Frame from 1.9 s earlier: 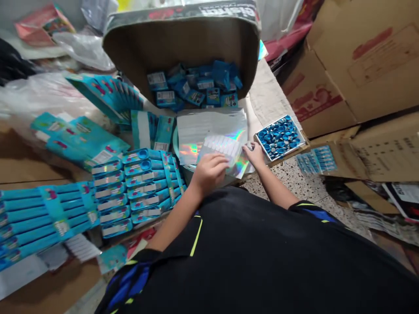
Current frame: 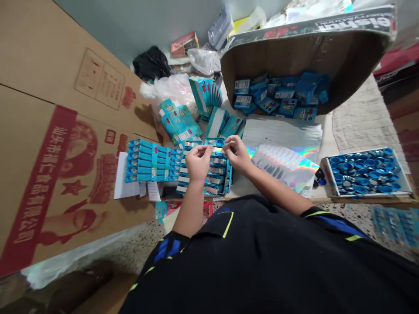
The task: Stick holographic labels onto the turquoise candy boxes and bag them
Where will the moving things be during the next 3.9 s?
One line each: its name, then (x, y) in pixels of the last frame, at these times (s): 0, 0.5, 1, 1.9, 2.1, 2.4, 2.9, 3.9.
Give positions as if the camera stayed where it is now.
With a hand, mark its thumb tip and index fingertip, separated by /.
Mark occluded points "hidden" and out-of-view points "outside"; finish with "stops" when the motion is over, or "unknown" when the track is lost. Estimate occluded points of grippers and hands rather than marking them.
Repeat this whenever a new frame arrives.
holographic label sheet: (285, 168) (285, 168) (285, 168) (281, 165) (281, 162) (279, 160) (276, 162) (284, 161)
left hand: (211, 146)/(210, 148) (209, 147)/(210, 145) (214, 148)/(214, 154) (213, 156)/(216, 155) (273, 173)/(279, 171) (304, 163)/(313, 152) (286, 173)/(291, 167) (213, 139)/(211, 142)
right hand: (223, 147)/(225, 145) (230, 148)/(235, 151) (224, 148)/(228, 151) (276, 158)/(280, 151) (310, 164)/(315, 159) (316, 165)/(314, 161) (311, 162)/(307, 160) (227, 139)/(224, 138)

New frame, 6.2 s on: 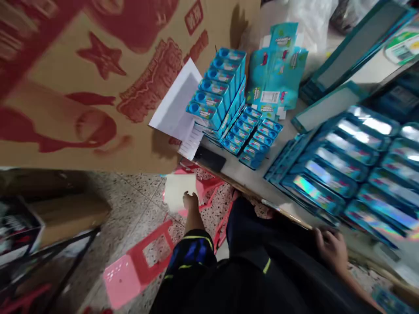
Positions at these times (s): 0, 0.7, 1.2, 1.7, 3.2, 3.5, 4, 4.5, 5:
clear plastic bag: (179, 191) (179, 193) (180, 195) (156, 238) hidden hidden hidden hidden hidden
left hand: (194, 191)/(188, 191) (190, 189)/(189, 188) (185, 190)/(185, 192) (159, 224)/(166, 219) unknown
right hand: (315, 232)/(317, 240) (318, 234)/(319, 242) (317, 232)/(317, 239) (304, 238)/(311, 245) unknown

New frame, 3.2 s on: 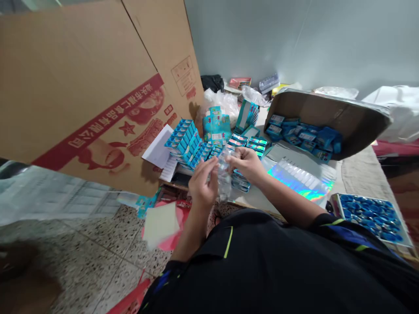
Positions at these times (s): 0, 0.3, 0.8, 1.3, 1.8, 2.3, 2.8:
clear plastic bag: (225, 173) (238, 163) (278, 138) (301, 151) (307, 179) (267, 198) (224, 182)
left hand: (218, 169)/(218, 161) (224, 169)/(227, 163) (272, 185)/(282, 188) (290, 210)/(298, 211) (282, 212)/(293, 213) (255, 181)/(260, 179) (209, 174)/(215, 172)
right hand: (223, 157)/(240, 161) (245, 155)/(260, 161) (273, 169)/(263, 161) (296, 151)/(287, 138) (270, 170)/(261, 157) (255, 192)/(247, 187) (290, 171)/(283, 171)

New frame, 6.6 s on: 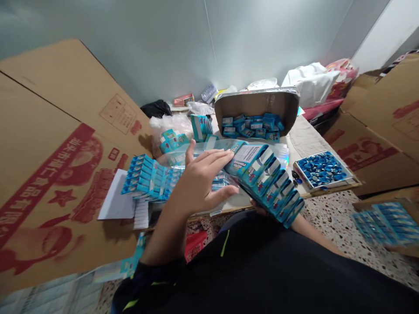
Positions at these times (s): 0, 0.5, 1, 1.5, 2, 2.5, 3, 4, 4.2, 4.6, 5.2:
clear plastic bag: (200, 153) (213, 146) (231, 145) (248, 121) (263, 115) (261, 127) (253, 120) (252, 119) (251, 119) (258, 122) (263, 124)
left hand: (235, 183)/(239, 159) (232, 167)/(238, 160) (249, 151)/(250, 153) (261, 145)/(261, 147) (264, 155)/(263, 151) (256, 149)/(256, 152) (250, 146)/(250, 149) (255, 150)/(255, 150) (249, 158)/(252, 152) (245, 155)/(248, 153) (262, 158)/(266, 153)

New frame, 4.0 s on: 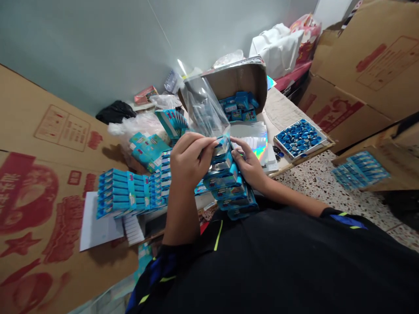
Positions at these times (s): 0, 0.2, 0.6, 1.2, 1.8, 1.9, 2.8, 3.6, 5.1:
pack of turquoise candy boxes: (229, 179) (229, 179) (230, 179) (239, 180) (241, 177) (242, 175) (245, 176) (239, 176) (246, 174)
clear plastic bag: (205, 108) (205, 109) (213, 111) (219, 111) (228, 113) (229, 106) (241, 101) (222, 107) (236, 127)
left hand: (215, 144)/(217, 143) (212, 153)/(214, 146) (207, 152)/(210, 148) (226, 151)/(228, 144) (215, 132)/(212, 131) (222, 131)/(219, 133) (238, 149)/(235, 149) (208, 161)/(203, 162) (236, 196)/(233, 174)
right hand: (231, 152)/(227, 140) (233, 155)/(230, 143) (238, 158)/(235, 145) (244, 146)/(243, 135) (250, 143)/(245, 140) (249, 144)/(245, 140) (242, 145)/(234, 133) (246, 143)/(238, 128) (269, 172)/(254, 159)

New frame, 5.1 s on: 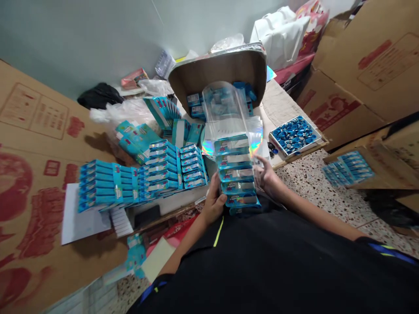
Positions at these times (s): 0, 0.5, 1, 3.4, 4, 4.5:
pack of turquoise candy boxes: (237, 173) (249, 168) (251, 165) (368, 189) (336, 168) hidden
clear plastic bag: (228, 122) (248, 164) (250, 161) (368, 189) (336, 168) hidden
left hand: (225, 195)/(224, 172) (245, 221)/(231, 172) (244, 205)/(236, 181) (377, 180)/(358, 177) (340, 164)/(336, 165) unknown
right hand: (259, 172)/(246, 156) (256, 158)/(239, 169) (254, 144)/(233, 154) (370, 183)/(365, 183) unknown

